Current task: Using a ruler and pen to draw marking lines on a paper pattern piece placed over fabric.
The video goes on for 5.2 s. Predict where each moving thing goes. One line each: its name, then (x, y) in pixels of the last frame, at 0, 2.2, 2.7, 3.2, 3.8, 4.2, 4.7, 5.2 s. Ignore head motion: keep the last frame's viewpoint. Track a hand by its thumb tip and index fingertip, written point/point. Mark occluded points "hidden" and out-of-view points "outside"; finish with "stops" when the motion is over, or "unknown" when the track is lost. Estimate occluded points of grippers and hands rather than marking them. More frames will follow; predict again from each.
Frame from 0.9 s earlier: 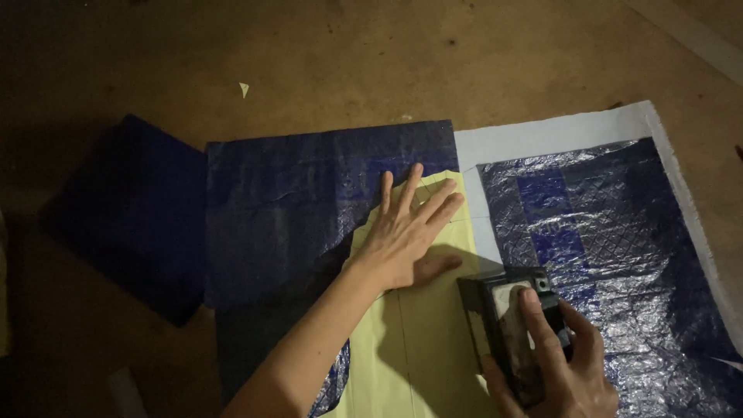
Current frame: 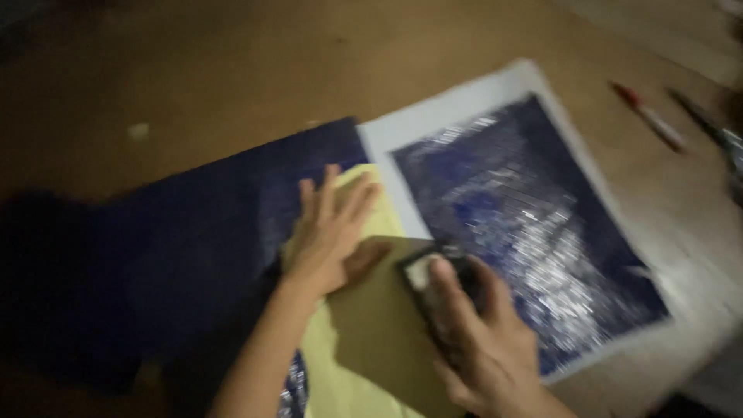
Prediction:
steel ruler: hidden outside (369, 306) (383, 332) (333, 361) (315, 376) (305, 383) (299, 379)
red pen: (648, 116) hidden hidden hidden outside (376, 334) (367, 326) (359, 326)
left hand: (373, 238)/(376, 188) outside (407, 348)/(384, 321) (410, 337)/(389, 312) (372, 368)/(351, 307) (348, 376)/(335, 312) (354, 381)/(339, 327) (349, 379)/(335, 316)

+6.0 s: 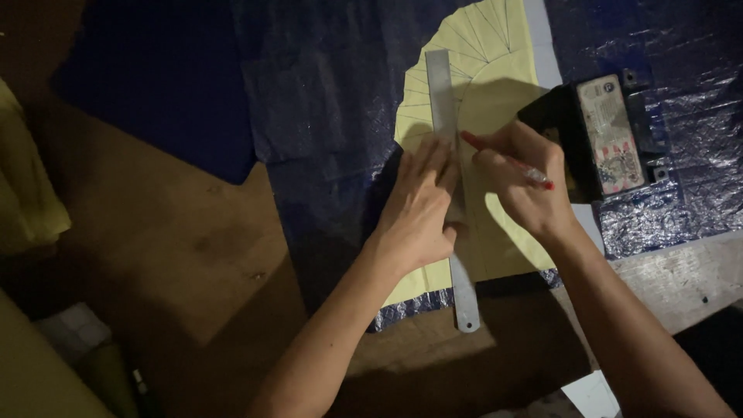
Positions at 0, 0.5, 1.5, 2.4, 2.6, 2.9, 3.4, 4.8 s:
steel ruler: (453, 192) (460, 195) (465, 186) (455, 191) (452, 190) (443, 187) (441, 172) (475, 270)
red pen: (506, 160) (509, 159) (536, 229) (687, 377) (700, 343) (711, 278) outside (615, 344)
left hand: (453, 231)/(455, 165) (468, 233)/(451, 178) (477, 234)/(464, 158) (471, 231)/(454, 156) (459, 205)/(440, 174) (434, 207)/(431, 173) (418, 216)/(422, 211) (432, 283)/(518, 258)
right hand: (480, 154)/(472, 142) (487, 154)/(478, 140) (517, 226)/(508, 215) (634, 358)/(610, 346) (683, 336)/(637, 294) (663, 262)/(672, 260) (707, 238)/(730, 235) (594, 317)/(607, 307)

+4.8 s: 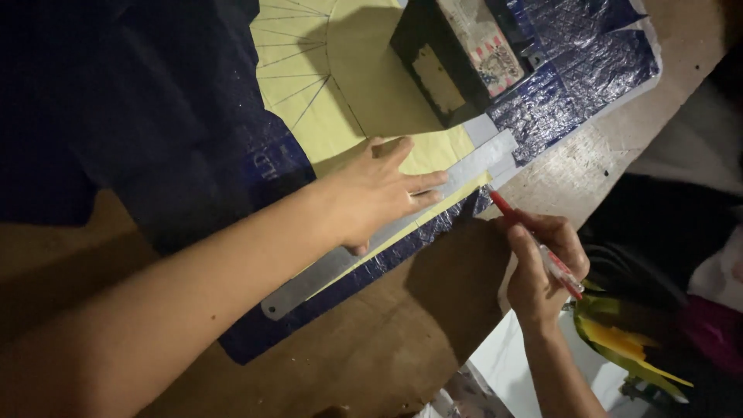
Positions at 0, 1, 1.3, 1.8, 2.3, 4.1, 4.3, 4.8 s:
steel ruler: (392, 224) (411, 221) (412, 218) (462, 179) (467, 181) (406, 215) (400, 214) (391, 215)
red pen: (535, 244) (540, 226) (533, 222) (528, 214) (369, 371) (519, 215) (428, 163) (393, 144)
left hand: (355, 253)/(428, 196) (369, 235)/(439, 209) (363, 235)/(437, 209) (405, 218)/(447, 190) (423, 228)/(454, 192) (413, 250)/(413, 216) (398, 249)/(406, 240) (398, 227)/(402, 215)
right hand: (511, 227)/(519, 213) (511, 209)/(526, 205) (504, 201)/(508, 199) (501, 188)/(512, 202) (345, 326)/(345, 330) (477, 187)/(456, 183) (424, 220)/(396, 165) (396, 149)/(383, 150)

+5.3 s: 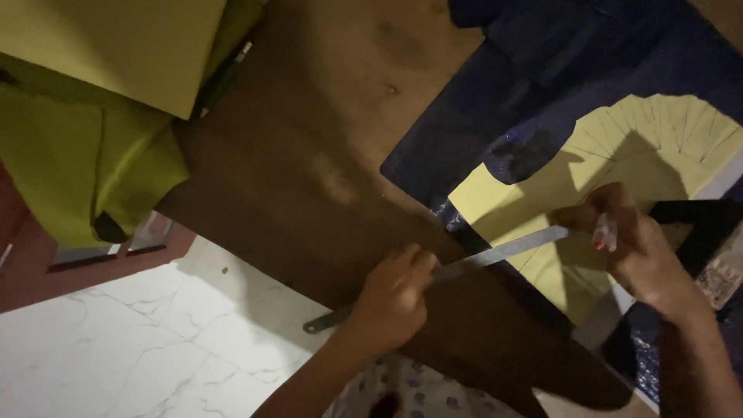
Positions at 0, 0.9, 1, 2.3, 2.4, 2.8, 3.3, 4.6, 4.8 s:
steel ruler: (447, 274) (426, 259) (427, 259) (441, 263) (441, 263) (441, 263) (441, 263) (471, 244) (471, 230)
red pen: (606, 226) (549, 239) (550, 241) (493, 216) (490, 212) (487, 218) (492, 220) (535, 251) (519, 237)
left hand: (411, 289)/(429, 277) (451, 208)/(451, 186) (451, 203)/(452, 188) (441, 210)/(432, 170) (405, 173)/(391, 141) (442, 158)/(430, 139) (470, 158)/(467, 135) (456, 239)/(454, 213) (450, 243)/(454, 211)
right hand: (581, 234)/(579, 221) (547, 246)/(531, 201) (547, 250)/(531, 202) (488, 228)/(466, 199) (491, 227)/(464, 198) (482, 228)/(451, 207) (499, 224)/(465, 213) (508, 240)/(509, 223) (490, 228)/(494, 209)

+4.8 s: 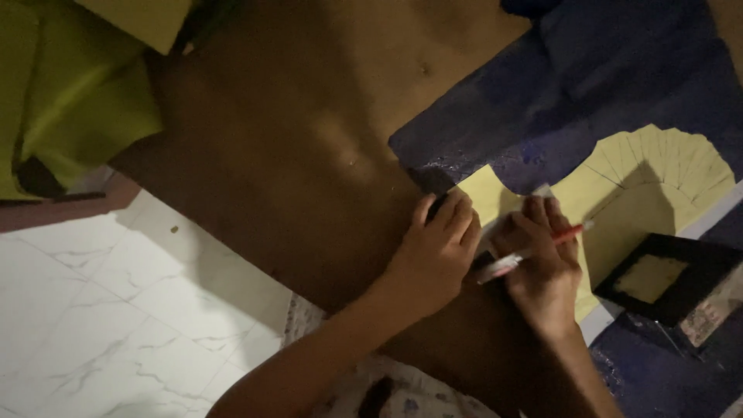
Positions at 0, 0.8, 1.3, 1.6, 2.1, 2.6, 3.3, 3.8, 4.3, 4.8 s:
steel ruler: (482, 236) (411, 240) stops
red pen: (534, 251) (513, 207) (509, 206) (509, 206) (508, 206) (508, 204) (570, 159) (533, 159) (547, 145) (563, 274)
left hand: (463, 248)/(474, 215) (462, 237)/(463, 226) (447, 227)/(453, 212) (446, 225)/(452, 209) (444, 219)/(452, 207) (470, 223)/(468, 197) (449, 225)/(466, 194) (453, 227)/(462, 208) (454, 226)/(466, 190) (444, 229)/(467, 201)
right hand: (503, 237)/(513, 218) (472, 203)/(487, 178) (467, 197)/(486, 172) (468, 195)/(486, 170) (468, 197)/(485, 171) (470, 195)/(483, 173) (512, 165)/(512, 170) (479, 167)/(478, 176) (497, 156)/(497, 165) (580, 261)/(541, 232)

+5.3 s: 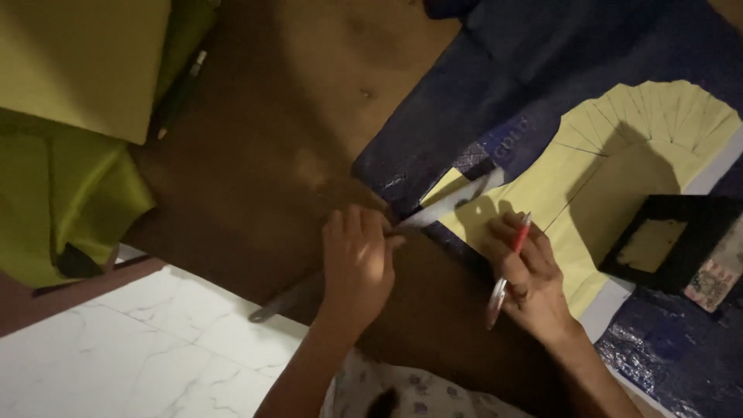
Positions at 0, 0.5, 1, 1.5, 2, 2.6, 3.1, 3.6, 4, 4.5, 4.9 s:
steel ruler: (383, 242) (422, 167) (429, 165) (421, 160) (413, 155) (415, 152) (419, 154) (418, 158) (421, 162) (430, 182) (433, 175)
red pen: (509, 269) (513, 277) (511, 281) (578, 205) (526, 177) (525, 174) (539, 196) (535, 187) (540, 188) (542, 170) (543, 173)
left hand: (399, 235)/(382, 230) (427, 182)/(459, 172) (474, 235)/(488, 204) (480, 230)/(483, 200) (483, 233)/(485, 196) (482, 233)/(488, 194) (482, 229)/(492, 188) (478, 233)/(495, 188) (482, 231)/(497, 190) (502, 261)/(515, 209) (506, 260)/(518, 207)
right hand: (482, 272)/(482, 239) (484, 275)/(495, 254) (485, 273)/(494, 242) (537, 194)/(535, 180) (497, 175)/(501, 166) (484, 173)/(481, 175) (500, 188)/(495, 192) (498, 177)/(494, 185) (500, 183)/(498, 194) (505, 178)/(512, 190) (510, 178)/(504, 189)

